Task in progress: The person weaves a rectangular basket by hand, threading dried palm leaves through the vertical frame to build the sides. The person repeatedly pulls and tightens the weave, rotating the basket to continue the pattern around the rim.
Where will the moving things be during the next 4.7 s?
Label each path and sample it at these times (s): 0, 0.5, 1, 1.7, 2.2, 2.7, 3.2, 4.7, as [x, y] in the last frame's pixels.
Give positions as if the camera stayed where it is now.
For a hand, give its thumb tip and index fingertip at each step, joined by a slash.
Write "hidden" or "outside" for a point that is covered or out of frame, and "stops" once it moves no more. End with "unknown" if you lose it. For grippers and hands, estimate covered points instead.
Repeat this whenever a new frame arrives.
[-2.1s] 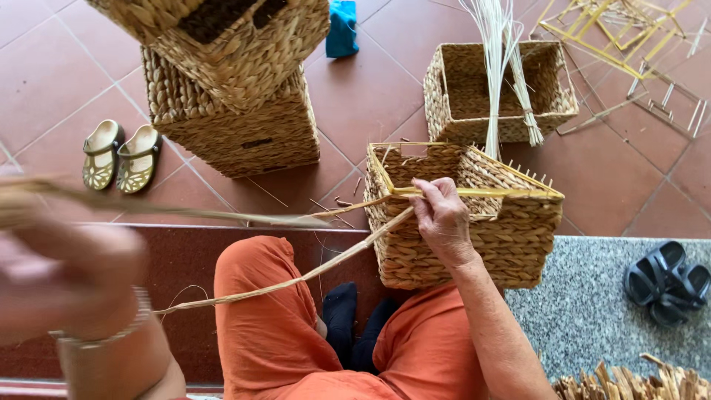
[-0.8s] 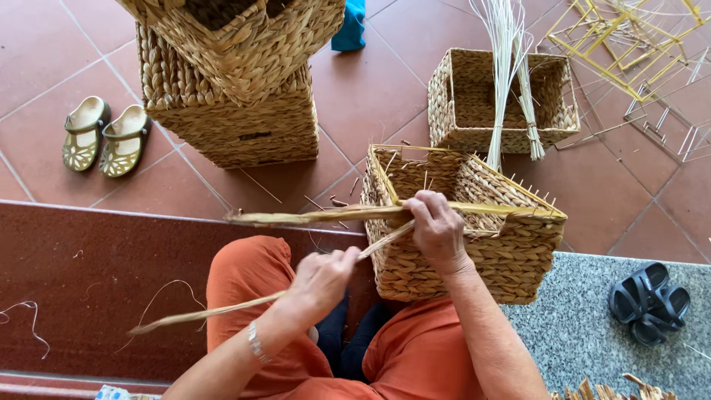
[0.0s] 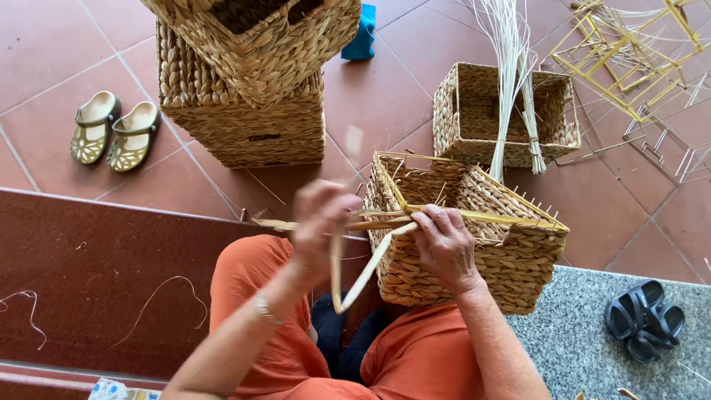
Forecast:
long dried palm leaf strands: [350, 239] [375, 247] [386, 243] [390, 236] [409, 231] [403, 226] [399, 221] [365, 212]
left hand: [348, 214]/[355, 202] [408, 249]/[414, 225] [401, 209]/[409, 208] [406, 208]/[412, 212] [397, 206]/[401, 208] [376, 183]/[379, 186] [371, 187]/[379, 188] [317, 176]/[337, 181]
right hand: [413, 228]/[416, 215] [418, 233]/[421, 212] [412, 239]/[423, 212] [403, 240]/[415, 213] [423, 233]/[427, 219] [410, 246]/[431, 228] [427, 239]/[431, 217] [424, 229]/[428, 195]

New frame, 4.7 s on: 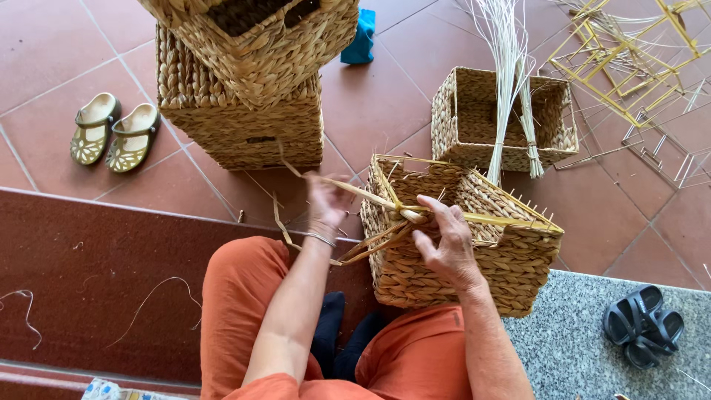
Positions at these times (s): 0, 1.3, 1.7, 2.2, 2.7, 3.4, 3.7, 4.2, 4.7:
unfinished rectangular woven basket: [464, 237] [460, 236] [460, 241] [465, 241] [427, 277] [461, 295] [467, 306] [470, 307] [457, 295]
long dried palm leaf strands: [361, 213] [339, 212] [327, 206] [354, 178] [406, 179] [471, 308] [493, 332] [494, 303] [472, 298]
left hand: [313, 176]/[334, 181] [389, 249]/[379, 219] [378, 213]/[375, 208] [371, 211]/[370, 202] [336, 204]/[303, 176] [419, 350]/[416, 325] outside [557, 370]/[568, 358] [556, 336]/[542, 332]
right hand: [420, 231]/[424, 197] [401, 210]/[402, 202] [404, 211]/[401, 203] [419, 209]/[429, 204] [600, 302]/[625, 314] [587, 353]/[598, 337] [599, 364]/[602, 355] [600, 366]/[601, 356] [604, 359]/[610, 354]

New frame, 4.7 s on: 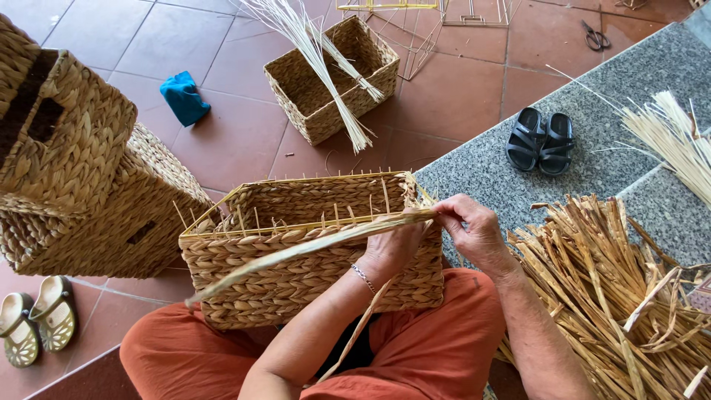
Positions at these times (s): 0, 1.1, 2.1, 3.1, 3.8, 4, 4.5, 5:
long dried palm leaf strands: [328, 244] [323, 261] [301, 246] [307, 261] [309, 274] [308, 275] [299, 256] [306, 247]
left hand: [420, 222]/[413, 227] [397, 270]/[423, 262] [415, 217]/[408, 209] [390, 245]/[402, 220] [367, 258]/[373, 241] [364, 264]/[372, 243] [363, 241]/[368, 233] [395, 220]/[392, 219]
right hand: [437, 215]/[437, 209] [422, 216]/[421, 207] [423, 225]/[418, 214] [416, 227]/[409, 221] [411, 217]/[417, 203] [409, 214]/[404, 206] [405, 231]/[398, 220] [412, 223]/[406, 215]

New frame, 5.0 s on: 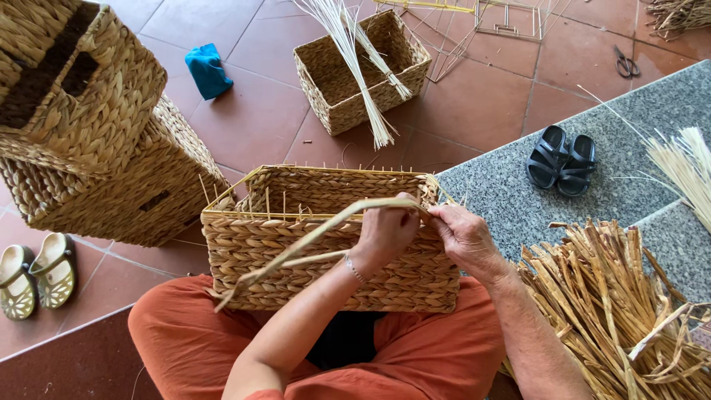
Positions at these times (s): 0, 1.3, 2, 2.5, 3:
long dried palm leaf strands: [322, 233] [340, 253] [324, 235] [357, 238] [316, 241]
left hand: [413, 216]/[410, 215] [272, 251]/[290, 222] [338, 250]/[342, 230] [401, 228]/[399, 214] [386, 261]/[401, 236]
right hand: [433, 220]/[428, 212] [415, 212]/[418, 208] [410, 235]/[407, 222] [417, 227]/[411, 219] [405, 225]/[398, 219]

